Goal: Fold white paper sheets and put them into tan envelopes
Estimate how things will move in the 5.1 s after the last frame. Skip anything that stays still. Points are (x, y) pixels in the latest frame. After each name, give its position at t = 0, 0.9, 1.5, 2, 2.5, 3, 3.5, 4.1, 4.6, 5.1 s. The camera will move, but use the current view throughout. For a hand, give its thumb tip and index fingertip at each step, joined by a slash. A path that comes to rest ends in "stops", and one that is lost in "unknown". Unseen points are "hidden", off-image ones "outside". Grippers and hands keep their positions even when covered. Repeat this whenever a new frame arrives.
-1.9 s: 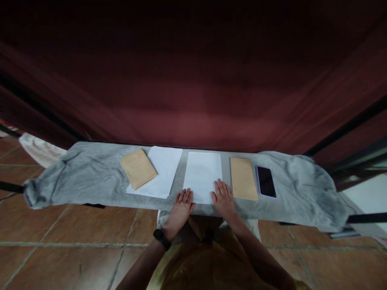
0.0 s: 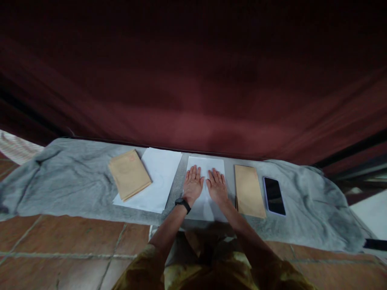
white paper sheet: (205, 186) (205, 187) (205, 186) (206, 185) (206, 186) (206, 186) (206, 187) (206, 189) (204, 191) (203, 198)
left hand: (202, 178)/(199, 168) (202, 176)/(198, 167) (203, 167)/(199, 160) (204, 168)/(204, 160) (202, 168)/(198, 159) (197, 189)/(194, 177) (200, 221)/(202, 206) (192, 222)/(203, 211) (182, 228)/(192, 217) (176, 226)/(176, 208)
right hand: (208, 180)/(209, 172) (208, 176)/(210, 167) (208, 175)/(209, 166) (209, 171)/(208, 164) (212, 168)/(216, 160) (214, 196)/(213, 184) (218, 220)/(216, 206) (220, 228)/(218, 212) (227, 229)/(222, 214) (232, 221)/(223, 215)

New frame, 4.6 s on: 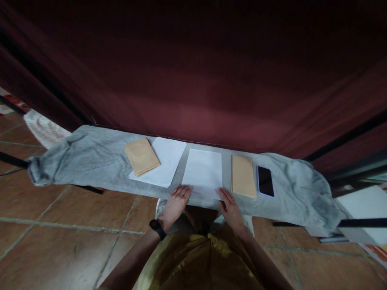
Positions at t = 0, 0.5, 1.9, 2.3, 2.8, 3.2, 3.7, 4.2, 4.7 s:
left hand: (184, 197)/(192, 191) (180, 195)/(180, 182) (186, 175)/(184, 167) (186, 176)/(185, 167) (203, 177)/(205, 167) (199, 171)/(198, 161) stops
right hand: (222, 202)/(218, 190) (225, 196)/(218, 192) (221, 182)/(222, 174) (221, 183)/(221, 178) (203, 171)/(202, 165) (204, 171)/(207, 163) (216, 172)/(223, 166) (199, 169)/(201, 163) (209, 172)/(215, 164)

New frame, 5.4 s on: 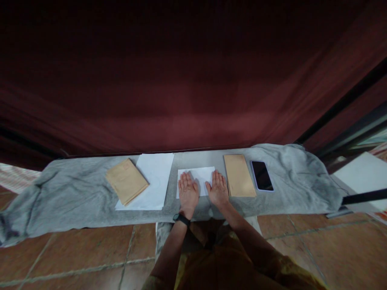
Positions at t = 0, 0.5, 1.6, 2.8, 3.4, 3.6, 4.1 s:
left hand: (194, 184)/(188, 174) (204, 182)/(199, 173) (189, 189)/(180, 180) (189, 189)/(180, 181) (208, 200)/(204, 187) (202, 199)/(195, 186) (199, 199)/(192, 187)
right hand: (208, 183)/(214, 173) (209, 183)/(214, 173) (199, 188)/(203, 176) (208, 197)/(214, 184) (211, 198)/(213, 185) (209, 197)/(214, 184) (204, 196)/(206, 184)

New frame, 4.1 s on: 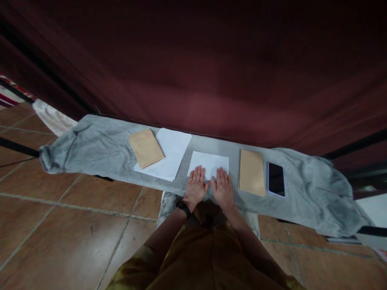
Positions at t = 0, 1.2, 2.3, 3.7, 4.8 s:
left hand: (207, 182)/(204, 170) (203, 178)/(196, 167) (204, 166)/(202, 157) (212, 166)/(211, 157) (201, 167)/(197, 156)
right hand: (213, 181)/(217, 171) (217, 181)/(224, 171) (209, 165)/(210, 158) (218, 165)/(223, 157) (209, 174)/(213, 164)

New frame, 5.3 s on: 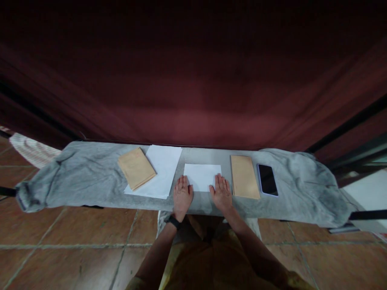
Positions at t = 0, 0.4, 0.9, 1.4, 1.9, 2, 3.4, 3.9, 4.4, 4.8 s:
white paper sheet: (203, 177) (203, 177) (205, 166) (204, 181) stops
left hand: (190, 186)/(186, 177) (189, 181)/(188, 176) (190, 177)/(187, 173) (189, 186)/(186, 173) (203, 193)/(204, 182) (205, 197)/(206, 185) (209, 199)/(206, 186) (201, 193)/(202, 181) (205, 181)/(202, 170) (202, 183)/(202, 171)
right hand: (212, 187)/(216, 177) (209, 193)/(212, 182) (216, 170)/(209, 167) (210, 196)/(204, 199) (207, 192)/(205, 181) (208, 193)/(206, 182) (201, 174)/(197, 168) (206, 193)/(205, 183) (208, 192)/(207, 181) (207, 185)/(203, 178)

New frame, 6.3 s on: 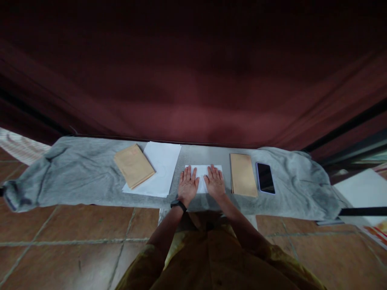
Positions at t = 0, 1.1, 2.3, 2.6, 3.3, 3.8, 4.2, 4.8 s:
left hand: (197, 179)/(195, 169) (205, 181)/(203, 170) (203, 177)/(200, 168) (204, 176)/(203, 167) (199, 176)/(198, 166) (202, 180)/(200, 169) (210, 187)/(210, 176) (208, 189)/(210, 176)
right hand: (206, 177)/(209, 168) (210, 178)/(214, 169) (210, 177)/(214, 168) (210, 176)/(214, 168) (209, 177)/(213, 167) (212, 178)/(217, 169) (213, 179)/(217, 169) (207, 178)/(207, 170)

